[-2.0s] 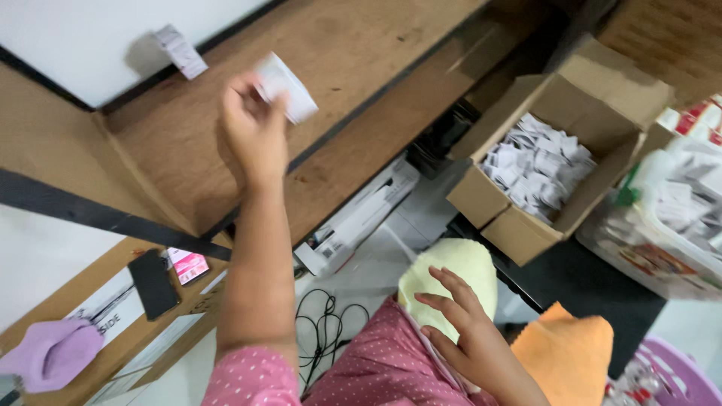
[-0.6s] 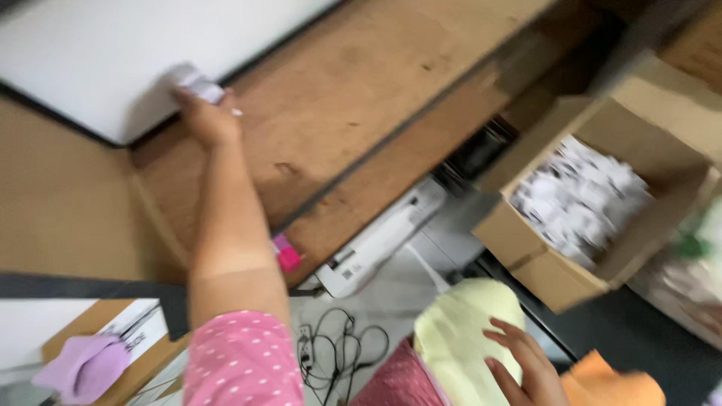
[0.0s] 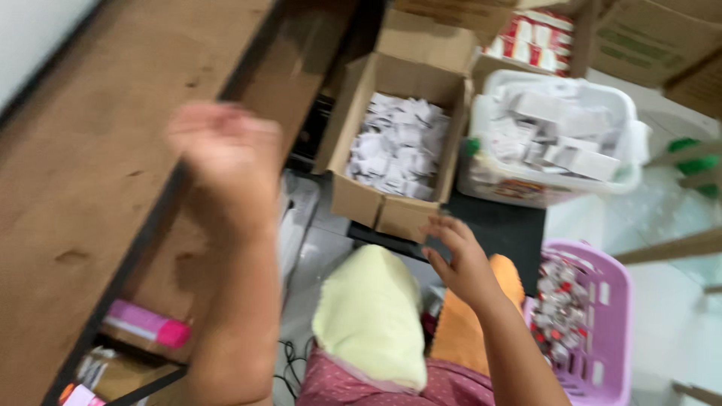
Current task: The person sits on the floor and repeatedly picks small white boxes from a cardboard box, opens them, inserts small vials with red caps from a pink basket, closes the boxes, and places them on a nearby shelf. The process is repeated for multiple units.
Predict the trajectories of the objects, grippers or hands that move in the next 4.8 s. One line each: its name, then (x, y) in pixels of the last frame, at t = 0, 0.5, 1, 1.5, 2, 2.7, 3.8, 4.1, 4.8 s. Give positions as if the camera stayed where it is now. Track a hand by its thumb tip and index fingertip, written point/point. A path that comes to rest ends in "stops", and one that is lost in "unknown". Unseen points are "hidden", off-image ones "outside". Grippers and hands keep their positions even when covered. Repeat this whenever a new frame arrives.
small white printed box: hidden hidden hidden hidden hidden (560, 225) (522, 269) (528, 316) (523, 323)
small white printed box: hidden hidden hidden hidden hidden (525, 218) (554, 159) stops
folded white paper leaflet: hidden hidden (429, 192) (505, 237) (507, 250) hidden (570, 286) stops
left hand: (251, 131)/(223, 128) (379, 174)/(380, 167) (430, 193)/(427, 188) (496, 202)/(494, 192) (526, 173)/(513, 140) (539, 238)/(526, 189) (539, 311)/(497, 241) (525, 338)/(552, 313) (496, 320)/(527, 312)
right hand: (428, 251)/(424, 230) (478, 284)/(480, 264) (489, 272)/(492, 250) (512, 253)/(513, 250) (510, 269)/(509, 258) (552, 270)/(585, 247) (514, 317)/(558, 313) (505, 325)/(532, 296) (535, 349)/(557, 323)

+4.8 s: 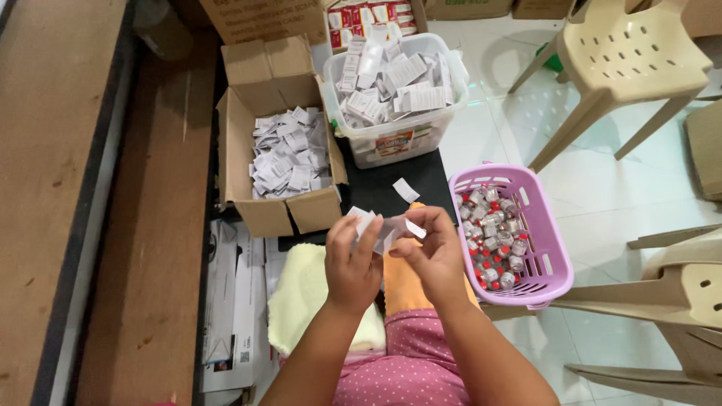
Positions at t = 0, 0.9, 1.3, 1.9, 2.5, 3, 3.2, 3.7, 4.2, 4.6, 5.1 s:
small white printed box: (386, 230) (375, 207) (371, 188) (376, 200) (371, 209) (365, 209) (364, 208) (369, 220) (396, 223) (415, 213) (413, 205)
folded white paper leaflet: (406, 189) (405, 185) (425, 161) (374, 204) (372, 211) (367, 211) (373, 214) (386, 220) (396, 224) (417, 210) (415, 203)
left hand: (377, 240)/(379, 219) (372, 226)/(358, 195) (370, 206)/(353, 173) (369, 222)/(353, 187) (372, 224)/(352, 203) (375, 226)/(345, 203) (369, 227)/(352, 201) (375, 236)/(353, 209) (400, 244)/(383, 206) (412, 229)/(410, 195) (411, 223)/(406, 187)
right hand: (396, 243)/(409, 217) (407, 192)/(416, 178) (428, 162)/(428, 163) (392, 202)/(378, 195) (375, 206)/(384, 208) (369, 233)/(372, 210) (352, 252)/(372, 216) (359, 258)/(376, 218) (508, 215)/(500, 217) (475, 245)/(480, 243) (482, 234)/(487, 229)

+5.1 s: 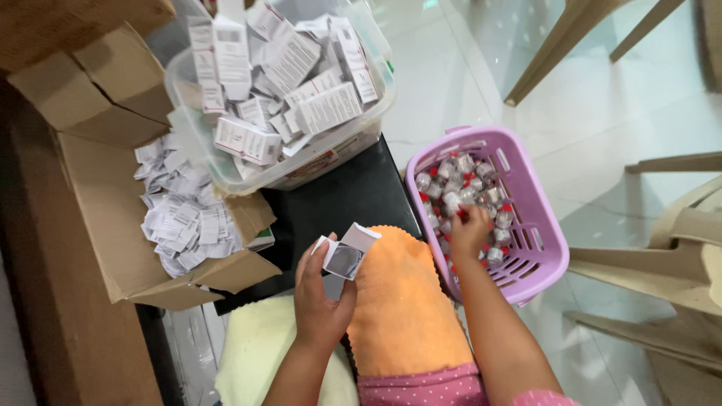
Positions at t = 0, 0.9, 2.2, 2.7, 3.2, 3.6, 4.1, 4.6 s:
small white printed box: (344, 258) (337, 351) (276, 396) (296, 386) outside (289, 396) (286, 404) (271, 395)
clear vial with red cap: (456, 206) (357, 372) (276, 397) (289, 400) hidden hidden hidden hidden
left hand: (349, 277)/(327, 242) (335, 363)/(307, 352) (319, 382)/(225, 370) (328, 401)/(269, 399) outside outside/(255, 355) outside/(253, 384) outside/(253, 377)
right hand: (455, 215)/(460, 208) (395, 368)/(404, 367) outside outside/(283, 402) outside outside outside (274, 405)/(270, 397)

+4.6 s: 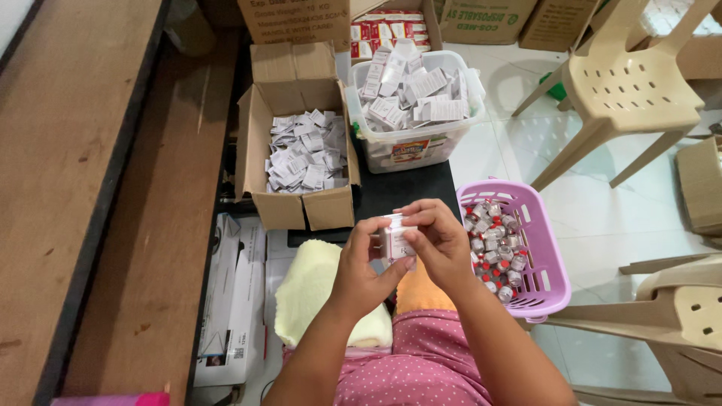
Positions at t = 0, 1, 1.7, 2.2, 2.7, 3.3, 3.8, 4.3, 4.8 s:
small white printed box: (396, 239) outside outside outside outside outside outside hidden hidden
left hand: (414, 265)/(388, 225) outside outside outside outside outside outside (288, 172)/(290, 170) (303, 182)/(305, 185)
right hand: (407, 233)/(406, 227) (333, 262)/(322, 244) (296, 272)/(283, 261) (170, 346)/(143, 348) (230, 306)/(209, 301) (244, 304)/(226, 300) (234, 308)/(210, 304) (326, 199)/(321, 193) (351, 219)/(342, 207)

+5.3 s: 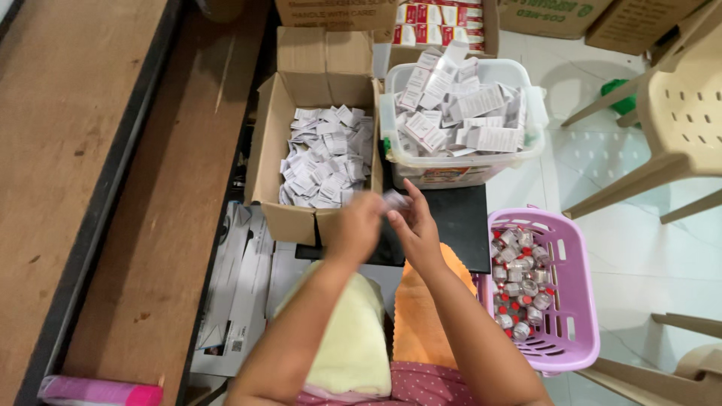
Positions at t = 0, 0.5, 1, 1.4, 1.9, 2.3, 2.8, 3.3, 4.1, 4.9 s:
small white printed box: (426, 132) (438, 140) (424, 177) (427, 229) (427, 224) (418, 221) (418, 228) (437, 226) (438, 250) (441, 261)
folded white paper leaflet: (395, 201) (443, 242) (452, 231) (452, 231) (452, 231) (451, 229) (451, 228) (447, 241) (452, 264) (447, 280)
clear vial with red cap: hidden hidden hidden hidden (506, 250) (439, 239) (473, 227) (469, 229) (475, 241) (467, 259)
left hand: (377, 206)/(377, 206) (445, 151)/(439, 124) (418, 194)/(396, 156) (431, 248)/(416, 213) (432, 243)/(421, 216) (424, 244)/(418, 219) (425, 250)/(415, 233) (444, 261)/(437, 235) (458, 274)/(441, 244) (459, 284)/(443, 255)
right hand: (391, 214)/(399, 191) (441, 234)/(459, 226) (511, 296)/(517, 283) (507, 284)/(510, 275) (505, 253)/(510, 242) (432, 248)/(443, 230) (479, 229)/(475, 220) (493, 226)/(467, 217) (470, 246)/(484, 238) (444, 265)/(476, 253)

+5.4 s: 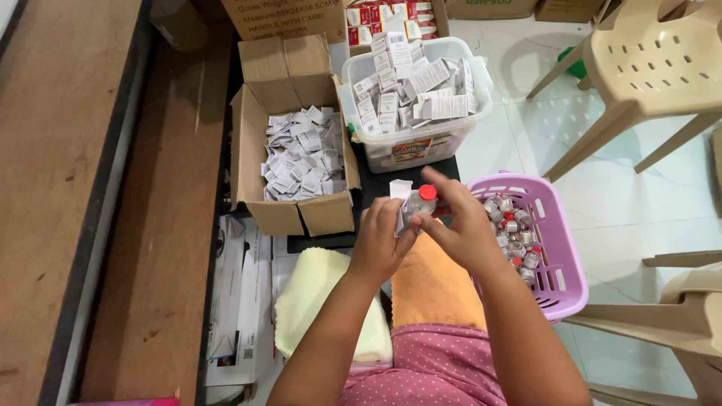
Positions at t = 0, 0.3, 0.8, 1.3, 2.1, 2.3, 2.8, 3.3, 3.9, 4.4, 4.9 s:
small white printed box: (402, 210) (399, 213) (402, 225) (415, 241) (397, 214) (388, 215) (378, 211) (414, 217) (402, 222) stops
folded white paper leaflet: (404, 219) (395, 219) (393, 231) hidden hidden hidden hidden hidden hidden hidden hidden
clear vial with red cap: (420, 203) (418, 209) (416, 225) (424, 240) (404, 215) (394, 219) (379, 216) hidden hidden hidden hidden
left hand: (421, 228)/(402, 202) (429, 243)/(386, 203) (430, 252)/(387, 209) (443, 274)/(406, 218) (422, 232)/(389, 197) (413, 226)/(381, 201) (408, 223)/(357, 200) (419, 248)/(402, 212) (416, 246)/(389, 201) stops
right hand: (415, 218)/(424, 174) (416, 224)/(416, 195) (410, 250)/(405, 213) (431, 269)/(418, 235) (376, 240)/(400, 193) (387, 242)/(388, 204) (381, 249)/(387, 203) (425, 217)/(420, 192) (429, 211)/(407, 204) (414, 226)/(407, 203) (414, 219)/(403, 202)

